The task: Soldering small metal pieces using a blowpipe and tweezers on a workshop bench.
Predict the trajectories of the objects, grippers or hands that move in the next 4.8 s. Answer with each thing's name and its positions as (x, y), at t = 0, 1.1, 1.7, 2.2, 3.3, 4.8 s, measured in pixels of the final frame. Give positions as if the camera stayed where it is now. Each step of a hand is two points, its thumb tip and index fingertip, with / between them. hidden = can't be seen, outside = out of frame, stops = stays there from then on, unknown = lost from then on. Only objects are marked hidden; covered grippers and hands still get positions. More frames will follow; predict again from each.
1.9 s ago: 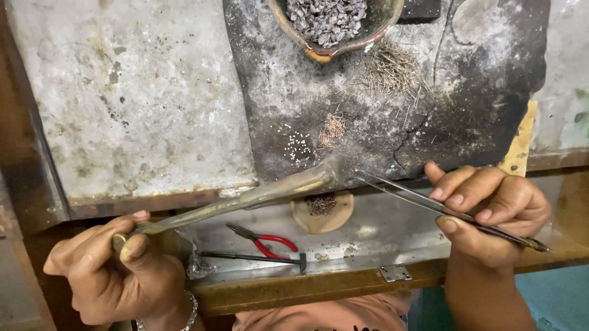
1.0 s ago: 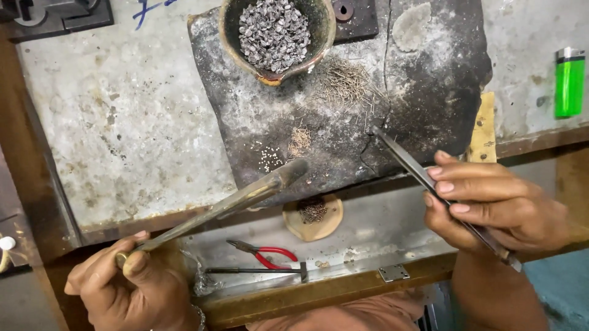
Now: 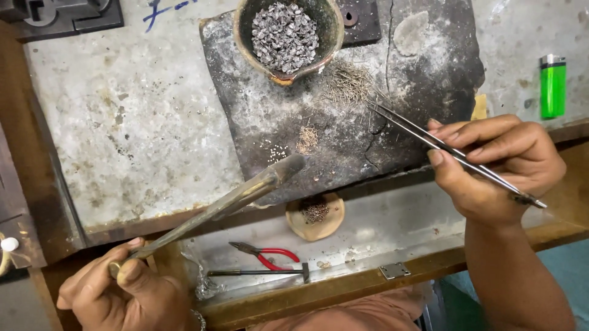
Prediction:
brass blowpipe torch: (216, 211) (220, 208) (221, 210) (222, 210) (237, 209) (252, 213)
long steel tweezers: (456, 154) (452, 189) (459, 178) (433, 174) (431, 180) (416, 191)
left hand: (128, 266)/(122, 260) (130, 259)/(131, 258) (127, 262)/(121, 257) (127, 261)/(122, 260) (151, 245)/(145, 244) (162, 244)/(156, 239)
right hand: (431, 152)/(468, 158) (433, 182)/(464, 198) (438, 180)/(484, 175) (410, 179)/(450, 176) (424, 187)/(457, 186) (412, 196)/(441, 202)

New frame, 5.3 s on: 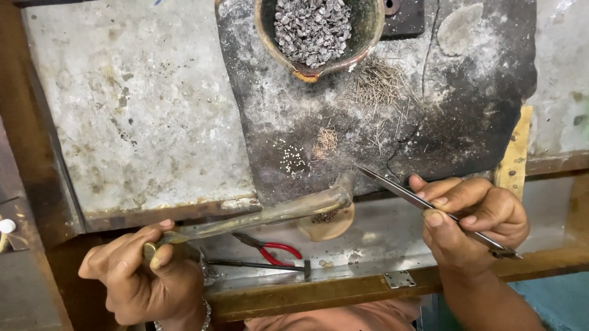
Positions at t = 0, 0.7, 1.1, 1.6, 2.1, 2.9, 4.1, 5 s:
brass blowpipe torch: (256, 219) (256, 219) (257, 218) (257, 220) (252, 218) (232, 210) (223, 212) (221, 213)
long steel tweezers: (438, 211) (438, 212) (438, 211) (437, 211) (439, 211) (443, 247) (480, 196) (448, 236)
left hand: (159, 247)/(154, 240) (163, 248)/(155, 241) (161, 246)/(156, 239) (164, 248)/(158, 240) (154, 247)/(151, 241) (132, 250)/(128, 242) (126, 261)/(126, 245) (123, 265)/(120, 249)
right hand: (430, 216)/(463, 228) (432, 216)/(464, 227) (433, 217)/(463, 227) (433, 215)/(464, 226) (432, 214)/(465, 226) (423, 256)/(461, 255) (478, 194)/(513, 191) (432, 245)/(467, 256)

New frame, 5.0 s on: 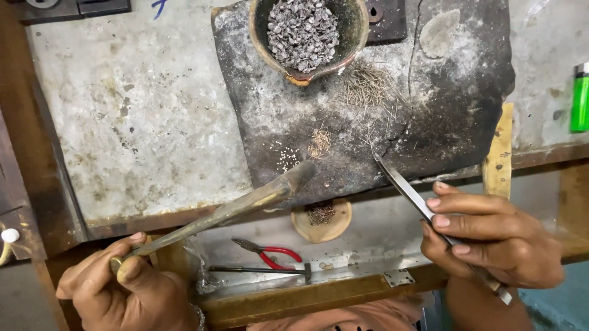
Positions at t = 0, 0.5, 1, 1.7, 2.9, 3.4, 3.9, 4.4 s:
brass blowpipe torch: (222, 214) (223, 214) (222, 213) (245, 214) (236, 216) (243, 218) (244, 218) (249, 219)
long steel tweezers: (442, 228) (442, 225) (442, 223) (460, 233) (438, 193) (440, 194) (429, 194) (426, 194)
left hand: (129, 265)/(125, 252) (130, 262)/(126, 251) (129, 263)/(122, 253) (149, 249)/(147, 245) (134, 255)/(138, 247) (148, 251)/(143, 246) (151, 248)/(145, 241) (153, 250)/(145, 241)
right hand: (428, 238)/(461, 246) (424, 228)/(459, 247) (452, 250)/(474, 258) (464, 247)/(505, 246) (430, 199)/(466, 199) (432, 199)/(466, 197) (422, 201)/(457, 195) (420, 201)/(455, 198)

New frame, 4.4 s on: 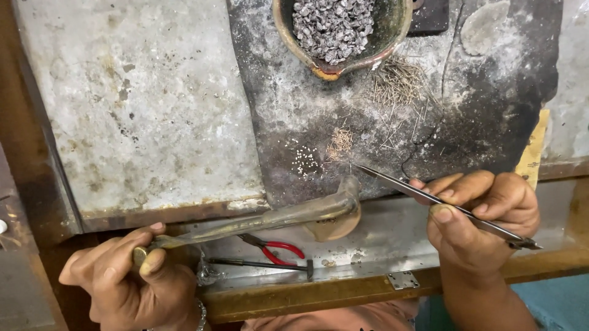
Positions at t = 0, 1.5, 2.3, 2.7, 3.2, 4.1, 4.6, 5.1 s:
brass blowpipe torch: (256, 222) (256, 225) (254, 227) (255, 227) (255, 227) (230, 219) (216, 216) (213, 216)
long steel tweezers: (447, 206) (445, 208) (443, 208) (444, 208) (445, 209) (444, 208) (460, 251) (491, 211)
left hand: (153, 256)/(143, 242) (150, 259)/(142, 244) (147, 258)/(144, 243) (149, 255)/(144, 240) (147, 254)/(145, 241) (122, 263)/(122, 243) (114, 267)/(109, 253) (107, 274)/(111, 253)
right hand: (440, 212)/(479, 213) (437, 214)/(477, 214) (437, 213)/(474, 215) (440, 212)/(477, 214) (439, 213)/(475, 214) (439, 213)/(476, 214) (445, 254)/(481, 248) (488, 212)/(522, 211)

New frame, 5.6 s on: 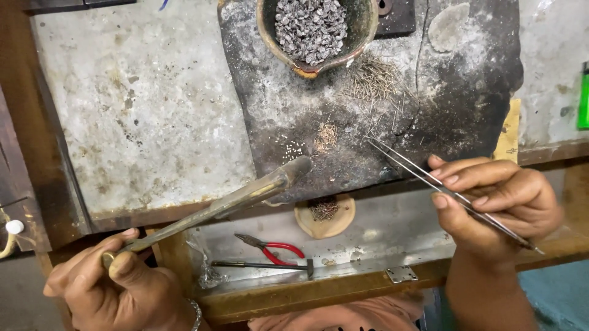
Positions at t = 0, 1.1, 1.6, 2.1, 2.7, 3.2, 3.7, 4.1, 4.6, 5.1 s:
brass blowpipe torch: (217, 208) (228, 215) (245, 218) (250, 223) stops
long steel tweezers: (455, 196) (439, 192) (434, 195) stops
left hand: (122, 259)/(123, 250) (126, 254)/(126, 245) (144, 248)/(140, 237) (149, 251)/(141, 239) (141, 258)/(137, 244) (140, 257)/(136, 240) (144, 253)/(140, 241) stops
right hand: (439, 202)/(476, 204) (430, 196)/(465, 193) (429, 201)/(459, 199) (428, 200)/(458, 201) stops

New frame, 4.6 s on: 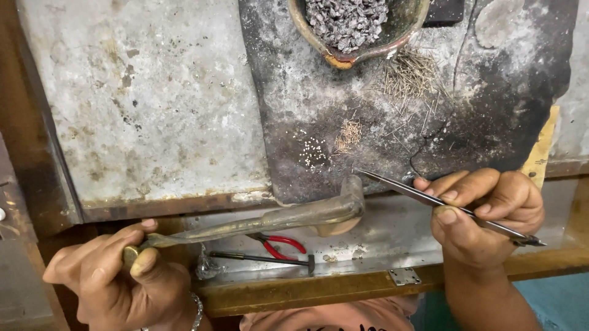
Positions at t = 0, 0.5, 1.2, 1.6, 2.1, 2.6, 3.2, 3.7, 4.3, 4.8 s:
brass blowpipe torch: (254, 224) (254, 224) (254, 224) (247, 222) (229, 214) (220, 202) (214, 203) (211, 199) (217, 202) (221, 206)
long steel tweezers: (450, 207) (452, 208) (450, 207) (451, 207) (451, 206) (447, 250) (445, 218) (439, 223) (457, 203) (465, 216)
left hand: (141, 253)/(137, 238) (143, 250)/(136, 234) (142, 250)/(137, 236) (135, 254)/(131, 238) (115, 257)/(113, 243) (114, 260)/(110, 245) (100, 275)/(105, 248) (94, 270)/(102, 247) (99, 265)/(104, 247) (110, 267)/(105, 246)
right hand: (445, 211)/(481, 214) (446, 211)/(482, 214) (445, 211)/(480, 213) (446, 211)/(481, 214) (447, 210)/(482, 213) (417, 252)/(455, 253) (432, 224)/(472, 229) (422, 228)/(458, 234) (436, 205)/(476, 213) (447, 219)/(486, 222)

